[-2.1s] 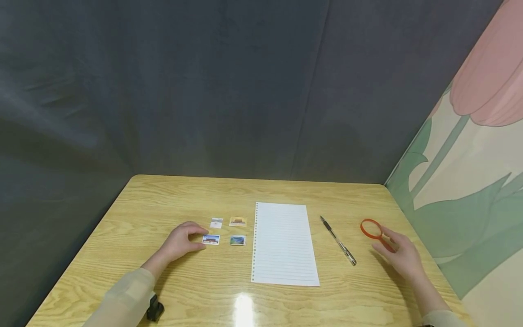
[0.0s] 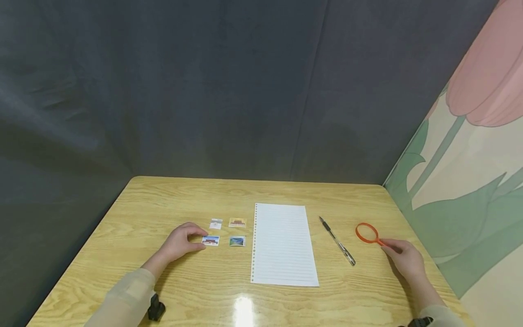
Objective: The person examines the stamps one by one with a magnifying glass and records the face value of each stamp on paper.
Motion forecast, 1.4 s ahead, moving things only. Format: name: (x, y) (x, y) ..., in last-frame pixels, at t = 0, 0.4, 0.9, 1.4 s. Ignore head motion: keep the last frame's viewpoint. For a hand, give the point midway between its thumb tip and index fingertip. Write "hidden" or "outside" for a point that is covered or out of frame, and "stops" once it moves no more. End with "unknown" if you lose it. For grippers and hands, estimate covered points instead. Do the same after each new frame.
orange magnifying glass: (374, 239) (370, 234) (337, 228) (287, 233)
right hand: (388, 243) (383, 239) (351, 232) (300, 236)

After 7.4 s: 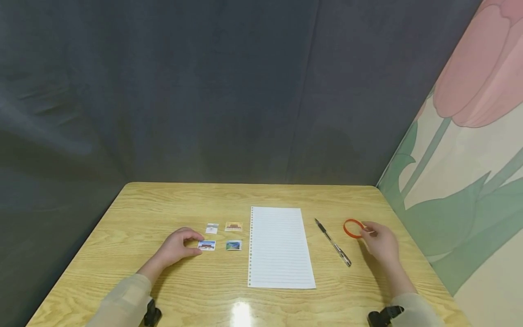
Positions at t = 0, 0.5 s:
right hand: (367, 228) (335, 225)

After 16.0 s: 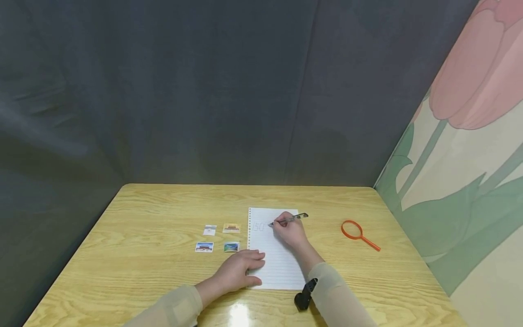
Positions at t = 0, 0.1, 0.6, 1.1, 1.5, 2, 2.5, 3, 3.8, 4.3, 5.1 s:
black and clear pen: (288, 220) (289, 220) (288, 221) (287, 221) (286, 222) (294, 223) (303, 230) (297, 243) (321, 248) (339, 250) (340, 251)
right hand: (281, 224) (282, 224) (281, 227) (280, 225) (279, 228) (283, 225) (291, 227) (294, 229) (318, 229) (334, 232) (334, 235)

